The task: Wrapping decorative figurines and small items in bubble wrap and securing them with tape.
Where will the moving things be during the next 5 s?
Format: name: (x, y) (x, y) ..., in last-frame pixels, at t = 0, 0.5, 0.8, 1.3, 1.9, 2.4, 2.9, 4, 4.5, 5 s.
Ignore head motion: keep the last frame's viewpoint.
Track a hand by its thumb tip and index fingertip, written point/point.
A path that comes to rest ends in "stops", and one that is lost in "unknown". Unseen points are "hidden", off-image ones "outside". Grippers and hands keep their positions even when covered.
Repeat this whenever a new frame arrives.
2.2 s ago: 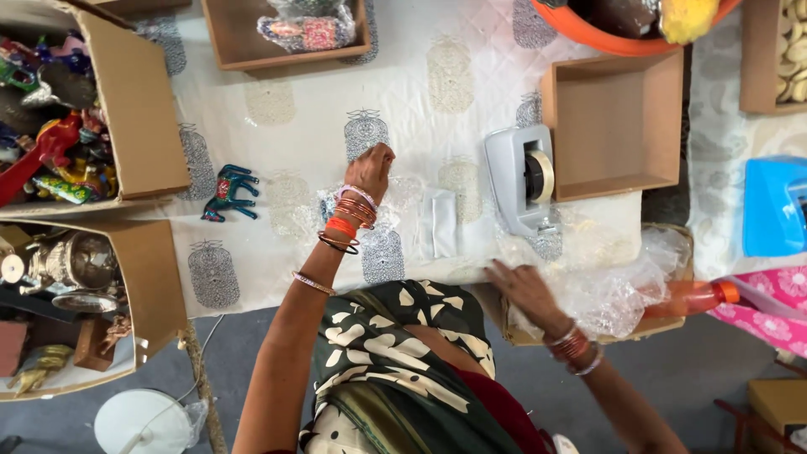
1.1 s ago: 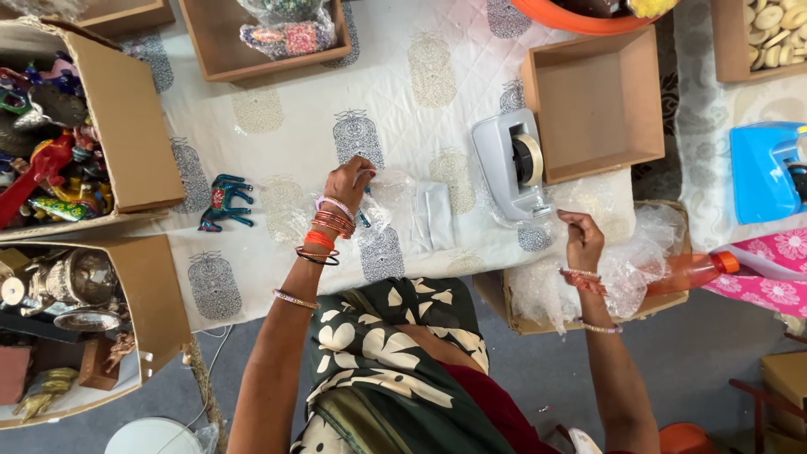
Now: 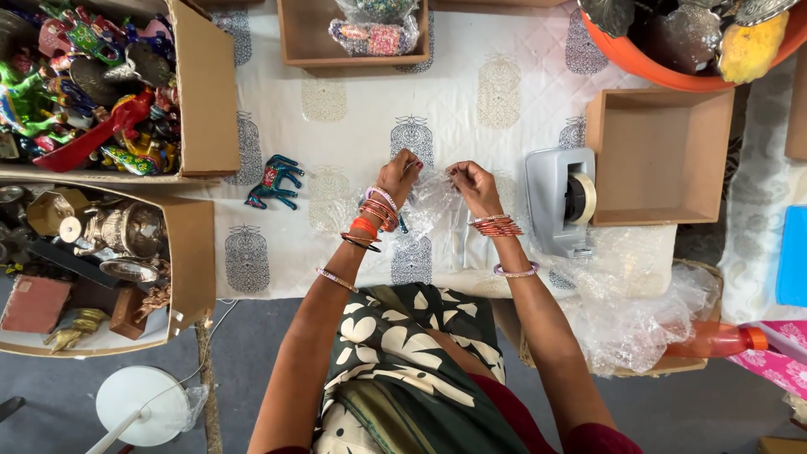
clear bubble wrap sheet: (419, 202) (419, 202) (420, 201) (423, 200) (424, 200) (423, 201) (417, 200) (400, 203) (396, 198) (398, 179)
left hand: (417, 168)/(414, 165) (424, 167)/(418, 162) (432, 182)/(430, 168) (432, 174)/(432, 172) (427, 168)/(429, 165) (417, 177)/(432, 170) (423, 164)/(425, 159) (424, 184)/(430, 182) (415, 178)/(417, 175) (388, 158)/(381, 161)
right hand: (454, 174)/(449, 171) (445, 171)/(444, 167) (449, 171)/(449, 170) (451, 168)/(454, 158) (447, 174)/(445, 170) (448, 168)/(445, 169) (446, 173)/(441, 165) (446, 167)/(440, 166) (472, 159)/(470, 157) (492, 144)/(490, 141)

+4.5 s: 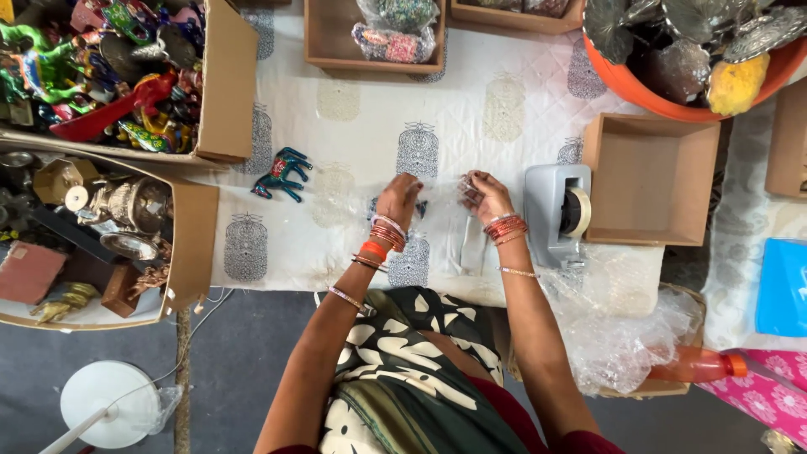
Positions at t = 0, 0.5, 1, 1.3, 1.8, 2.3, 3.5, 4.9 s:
clear bubble wrap sheet: (401, 208) (404, 190) (401, 187) (392, 193) (404, 201) (407, 201) (413, 201) (397, 214)
left hand: (420, 190)/(423, 188) (396, 170)/(389, 172) (408, 175)/(415, 138) (423, 177)/(422, 144) (435, 177)/(425, 169) (438, 180)/(434, 178) (436, 176)/(435, 173) (446, 210)/(447, 204)
right hand: (475, 176)/(473, 175) (495, 162)/(493, 160) (482, 177)/(483, 172) (500, 230)/(501, 226) (501, 307)/(489, 288) (447, 212)/(470, 186) (458, 177)/(455, 171) (462, 184)/(459, 184)

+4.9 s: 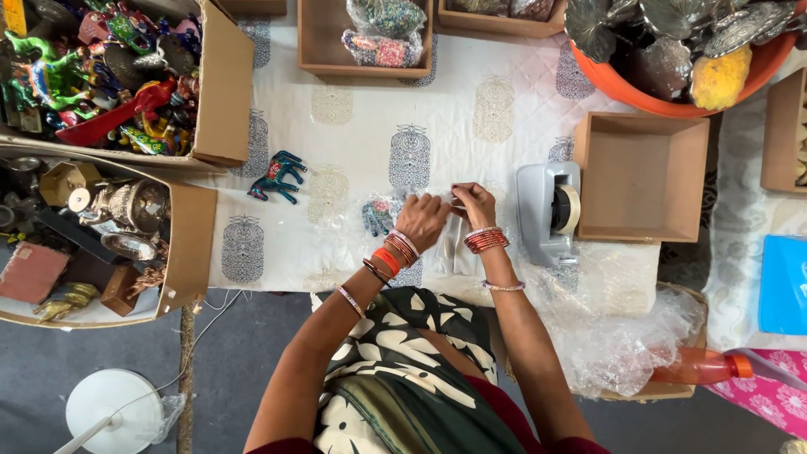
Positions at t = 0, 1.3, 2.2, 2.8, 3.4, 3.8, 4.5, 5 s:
clear bubble wrap sheet: (393, 217) (394, 209) (407, 188) (411, 194) (405, 199) (402, 213) stops
left hand: (441, 213)/(441, 207) (428, 190)/(427, 190) (421, 163)/(423, 155) (399, 196)/(382, 173) (388, 218)/(376, 173) (428, 265)/(426, 268) (405, 228)/(417, 234) (411, 226)/(421, 236)
right hand: (457, 188)/(454, 188) (478, 187)/(477, 189) (496, 299)/(493, 290) (511, 285)/(503, 276) (421, 232)/(441, 211) (435, 236)/(442, 219) (429, 238)/(421, 222) (427, 243)/(423, 231)

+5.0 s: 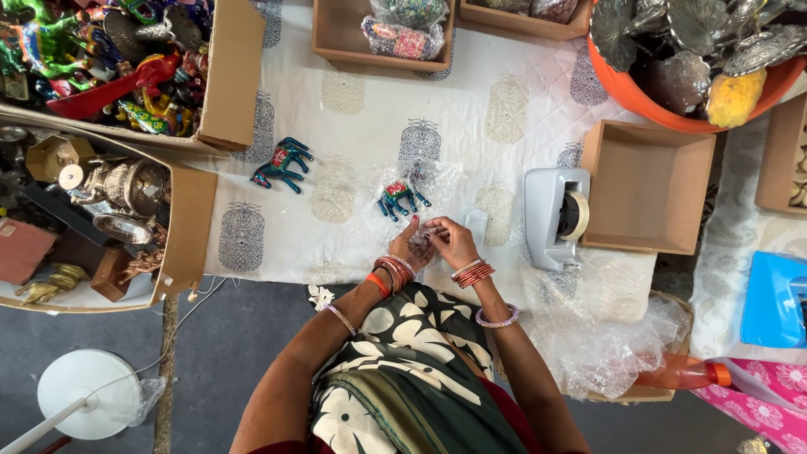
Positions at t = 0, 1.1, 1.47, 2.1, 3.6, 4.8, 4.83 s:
clear bubble wrap sheet: (407, 199) (402, 200) (402, 199) (396, 194) stops
left hand: (414, 218)/(422, 228) (415, 234)/(419, 236) (417, 237)/(417, 238) (417, 237)/(420, 238) (412, 235)/(415, 236) (417, 246)/(411, 240) (417, 246)/(410, 240)

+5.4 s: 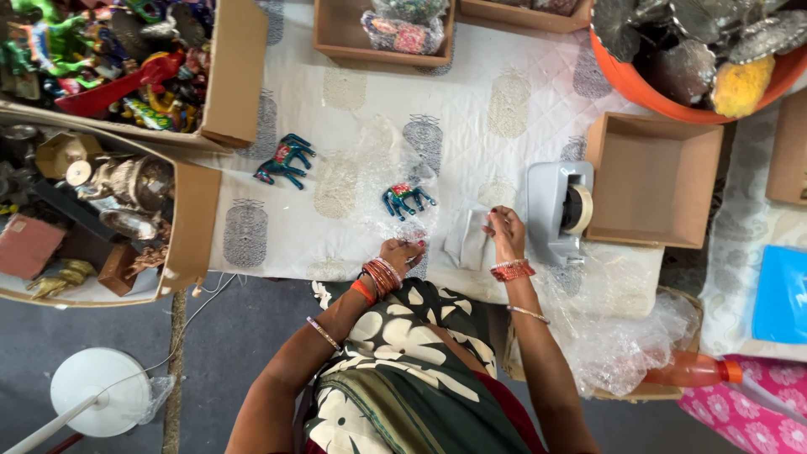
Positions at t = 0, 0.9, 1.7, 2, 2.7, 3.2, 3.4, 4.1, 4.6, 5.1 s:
left hand: (417, 246)/(406, 241) (437, 238)/(436, 237) (392, 232)/(397, 223) (388, 234)/(388, 225) (435, 258)/(439, 263) (414, 215)/(421, 221) (422, 217)/(424, 225) stops
right hand: (494, 212)/(492, 212) (506, 297)/(502, 279) (429, 231)/(448, 215) (446, 222)/(456, 208) (444, 231)/(438, 214) (439, 231)/(435, 218) (435, 236)/(430, 222) stops

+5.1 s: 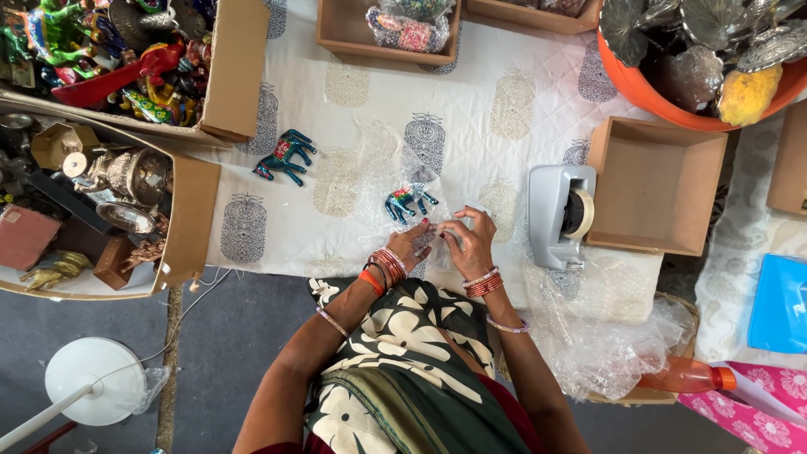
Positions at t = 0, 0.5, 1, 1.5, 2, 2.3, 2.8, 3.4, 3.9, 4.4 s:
teal painted horse figurine: (406, 201) (406, 201) (406, 201) (406, 201) (406, 201) (406, 201) (406, 201) (406, 201) (406, 201) (418, 212)
clear bubble wrap sheet: (398, 192) (398, 193) (398, 193) (399, 194) (399, 194) (399, 194) (398, 195) (401, 192) (415, 201) (404, 190)
left hand: (424, 224)/(428, 226) (421, 223)/(427, 224) (422, 220)/(428, 224) (422, 221)/(431, 227) (425, 228)/(430, 228) (425, 241)/(420, 241) (427, 239)/(429, 234) (429, 239)/(427, 234) (378, 257)/(381, 252) (385, 195)/(353, 180)
right hand: (442, 235)/(440, 228) (440, 232)/(433, 228) (447, 233)/(443, 231) (440, 231)/(438, 229) (440, 230)/(438, 222) (445, 230)/(442, 224) (436, 234)/(441, 231) (444, 229)/(441, 229) (483, 216)/(482, 213) (432, 194)/(431, 177)

